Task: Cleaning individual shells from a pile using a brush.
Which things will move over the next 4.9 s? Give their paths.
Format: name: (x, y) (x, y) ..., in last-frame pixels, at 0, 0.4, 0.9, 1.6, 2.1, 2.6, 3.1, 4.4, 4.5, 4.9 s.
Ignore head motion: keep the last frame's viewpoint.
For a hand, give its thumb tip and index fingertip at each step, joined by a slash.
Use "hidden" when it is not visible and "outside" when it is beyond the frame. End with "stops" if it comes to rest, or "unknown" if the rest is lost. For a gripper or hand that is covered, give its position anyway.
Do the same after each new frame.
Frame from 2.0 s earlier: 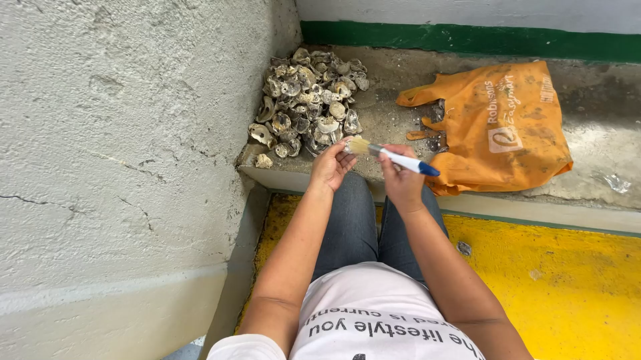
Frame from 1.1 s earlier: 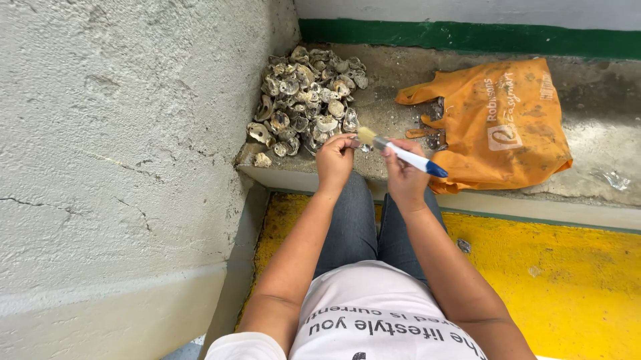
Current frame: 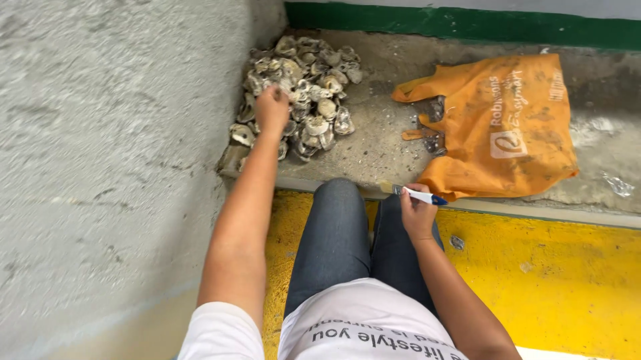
white and blue paintbrush: (414, 194) (410, 192) (407, 193) (423, 170) (383, 180) (380, 190) (365, 192) (373, 183) (380, 186) (384, 182)
small grey and white shell: hidden hidden hidden (356, 145) (343, 159) (338, 164) (335, 169) (340, 163) (340, 163) (335, 165)
left hand: (285, 93)/(275, 89) (394, 115)/(397, 118) (435, 151)/(441, 145) (349, 135)/(363, 129) (332, 149)/(346, 151) (320, 149)/(340, 162) (322, 153)/(338, 162) (328, 152)/(338, 160) (337, 162)/(343, 155) (347, 172)/(340, 154)
right hand: (404, 189)/(407, 188) (400, 186)/(403, 187) (396, 187)/(397, 189) (414, 165)/(417, 162) (368, 179)/(372, 173) (366, 184)/(370, 177) (356, 191)/(359, 183) (359, 184)/(363, 176) (368, 181)/(372, 171) (371, 178)/(378, 169)

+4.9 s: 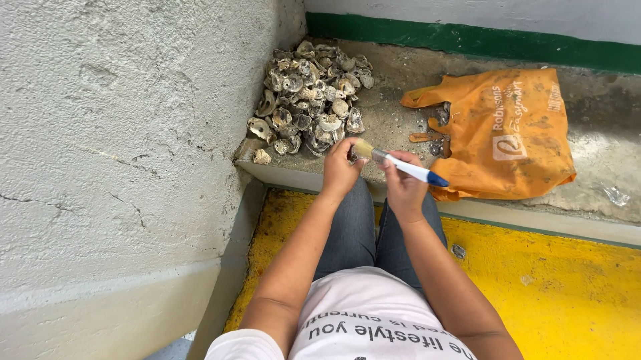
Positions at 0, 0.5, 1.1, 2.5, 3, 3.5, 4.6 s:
left hand: (366, 159)/(361, 142) (367, 152)/(351, 140) (365, 153)/(352, 139) (362, 158)/(356, 150) (359, 160)/(359, 152) (363, 159)/(361, 145) (354, 150)/(359, 140)
right hand: (390, 161)/(396, 154) (397, 154)/(401, 148) (389, 155)/(393, 150) (397, 165)/(403, 156) (381, 173)/(384, 165) (400, 165)/(403, 159) (396, 168)/(398, 160)

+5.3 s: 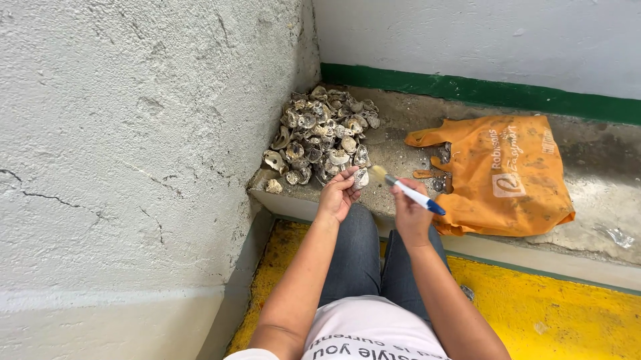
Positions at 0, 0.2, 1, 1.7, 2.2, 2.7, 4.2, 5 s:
white and blue paintbrush: (408, 191) (397, 202) (410, 193) (412, 191) (412, 194) (405, 190) (408, 196) (403, 190)
left hand: (352, 179)/(356, 169) (352, 175)/(358, 168) (365, 185)/(365, 169) (368, 183)/(368, 167) (367, 181)/(369, 168) (364, 182)/(361, 161) (360, 176)/(360, 160) (356, 174)/(357, 166)

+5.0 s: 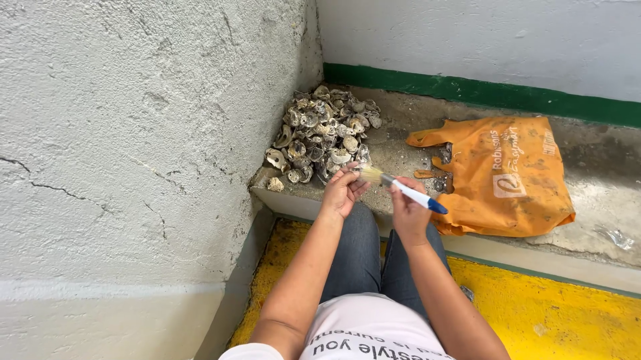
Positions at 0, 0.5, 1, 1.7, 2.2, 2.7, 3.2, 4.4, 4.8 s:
white and blue paintbrush: (404, 189) (409, 192) (401, 193) (409, 190) (403, 192) (418, 187) (402, 197) (419, 188) (410, 193)
left hand: (357, 173)/(358, 165) (366, 180)/(363, 165) (363, 174)/(362, 165) (355, 173)/(359, 161) (370, 179)/(363, 171) (366, 182)/(361, 155) (366, 178)/(368, 163) (357, 173)/(356, 163) (365, 177)/(367, 166)
right hand: (389, 192)/(394, 183) (398, 186)/(403, 180) (386, 195)/(389, 185) (395, 189)/(399, 182) (394, 190)/(399, 183) (403, 184)/(407, 179) (391, 194)/(396, 186) (405, 183)/(409, 178) (399, 189)/(403, 183)

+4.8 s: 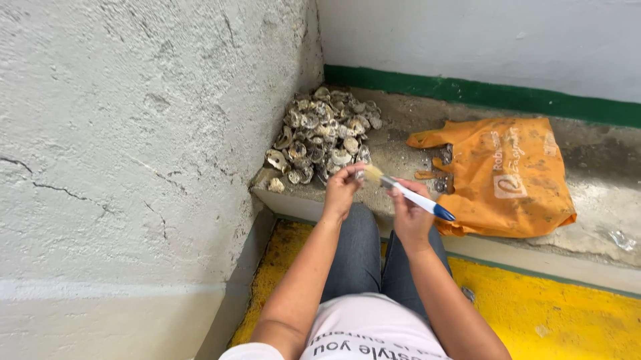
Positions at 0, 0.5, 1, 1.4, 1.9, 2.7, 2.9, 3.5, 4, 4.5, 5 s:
white and blue paintbrush: (409, 194) (411, 192) (420, 185) (403, 194) (403, 195) (395, 192) (401, 195) (401, 199) (393, 197) (399, 199) (403, 192)
left hand: (365, 178)/(366, 167) (360, 175)/(366, 164) (370, 187)/(370, 169) (358, 174)/(373, 172) (353, 170)/(368, 176) (352, 171)/(366, 178) (352, 171)/(366, 176) (354, 172)/(367, 177) (351, 172)/(368, 179) (353, 174)/(367, 179) (373, 193)/(369, 176)
right hand: (398, 189)/(402, 184) (398, 188)/(401, 181) (408, 181)/(410, 177) (388, 192)/(391, 186) (389, 191)/(390, 184) (382, 193)/(385, 186) (389, 193)/(392, 185) (389, 193)/(393, 186) (381, 197)/(384, 189) (387, 194)/(391, 186) (390, 190)/(393, 184)

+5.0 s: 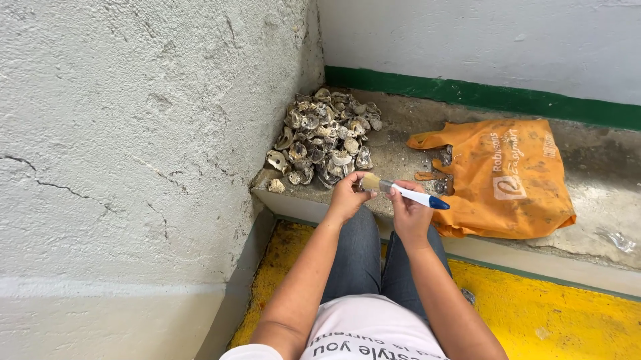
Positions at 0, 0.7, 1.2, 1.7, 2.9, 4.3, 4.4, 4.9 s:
white and blue paintbrush: (406, 193) (405, 193) (420, 193) (407, 192) (423, 193) (446, 243) (443, 245) (441, 238)
left hand: (376, 194)/(372, 177) (369, 187)/(367, 176) (368, 188)/(358, 182) (373, 182)/(371, 177) (371, 184)/(366, 172) (426, 181)/(432, 179) (433, 192)/(443, 193) (449, 191)/(449, 178)
right hand: (393, 191)/(396, 184) (393, 190)/(397, 184) (407, 187)/(410, 182) (394, 189)/(397, 183) (411, 187)/(415, 183) (443, 237)/(441, 237) (439, 238)/(437, 238) (431, 232)/(430, 231)

